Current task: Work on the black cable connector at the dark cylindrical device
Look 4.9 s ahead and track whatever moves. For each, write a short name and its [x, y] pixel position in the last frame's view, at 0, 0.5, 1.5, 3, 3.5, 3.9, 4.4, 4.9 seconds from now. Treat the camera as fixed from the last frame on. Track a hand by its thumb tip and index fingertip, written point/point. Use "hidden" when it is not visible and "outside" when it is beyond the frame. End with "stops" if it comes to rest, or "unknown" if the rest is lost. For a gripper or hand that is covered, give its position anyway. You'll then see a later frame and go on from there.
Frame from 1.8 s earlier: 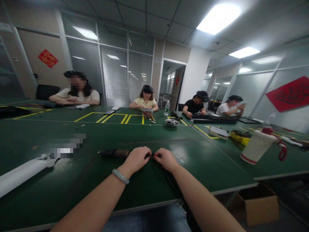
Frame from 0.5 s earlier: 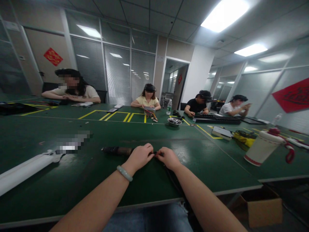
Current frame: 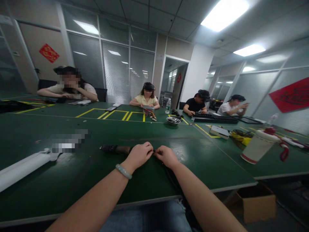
left hand: [152, 152]/[152, 152] [151, 153]/[153, 153] [151, 153]/[151, 153] [151, 154]/[152, 152] [150, 153]/[153, 152] [151, 154]/[153, 153] [151, 153]/[153, 153] [92, 135]/[88, 131]

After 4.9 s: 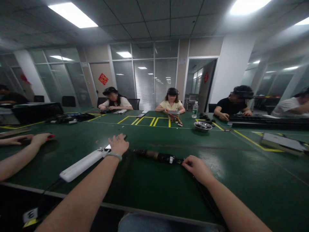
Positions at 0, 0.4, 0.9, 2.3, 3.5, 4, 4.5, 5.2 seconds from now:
left hand: [128, 139]/[125, 135] [134, 139]/[134, 129] [176, 153]/[180, 152] [178, 161]/[181, 161] [178, 161]/[181, 161] [178, 162]/[182, 160] [178, 162]/[181, 159] [179, 161]/[180, 162]

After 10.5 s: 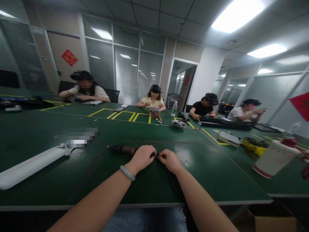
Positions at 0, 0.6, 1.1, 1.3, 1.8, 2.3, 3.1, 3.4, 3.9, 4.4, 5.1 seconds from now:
dark cylindrical electric screwdriver: [131, 151] [131, 151] [131, 151] [131, 151] [131, 150] [132, 144] [136, 136] [137, 135] [136, 135] [138, 135] [136, 137]
black cable with connector: [159, 156] [158, 157] [158, 156] [159, 155] [158, 154] [159, 145] [158, 137] [158, 138] [158, 139] stops
left hand: [154, 156]/[156, 156] [154, 156]/[155, 156] [154, 157]/[156, 156] [153, 156]/[155, 156] [153, 156]/[156, 155] [154, 146]/[156, 146] [154, 138]/[155, 137] [154, 138]/[155, 138] [154, 139]/[155, 138] [154, 140]/[155, 137] [154, 142]/[155, 138]
right hand: [159, 158]/[159, 158] [160, 158]/[159, 159] [160, 158]/[159, 158] [160, 158]/[160, 159] [160, 156]/[160, 157] [160, 147]/[160, 147] [159, 139]/[159, 140] [159, 140]/[159, 140] [159, 141]/[160, 141] [160, 141]/[160, 142] [159, 142]/[158, 143]

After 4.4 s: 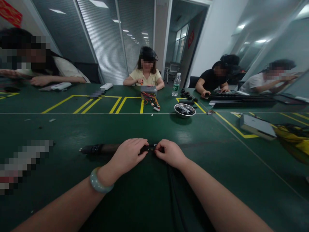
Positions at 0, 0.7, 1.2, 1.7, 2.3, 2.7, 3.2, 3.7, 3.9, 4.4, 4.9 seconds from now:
dark cylindrical electric screwdriver: [114, 150] [110, 156] stops
left hand: [146, 152]/[148, 145] [146, 159]/[147, 149] [148, 158]/[150, 156] [147, 157]/[148, 155] [147, 158]/[149, 155] [148, 158]/[151, 156] [146, 157]/[150, 156] [147, 157]/[149, 157] [147, 157]/[151, 154] [146, 157]/[150, 155] [146, 157]/[149, 156]
right hand: [157, 152]/[158, 153] [155, 155]/[155, 156] stops

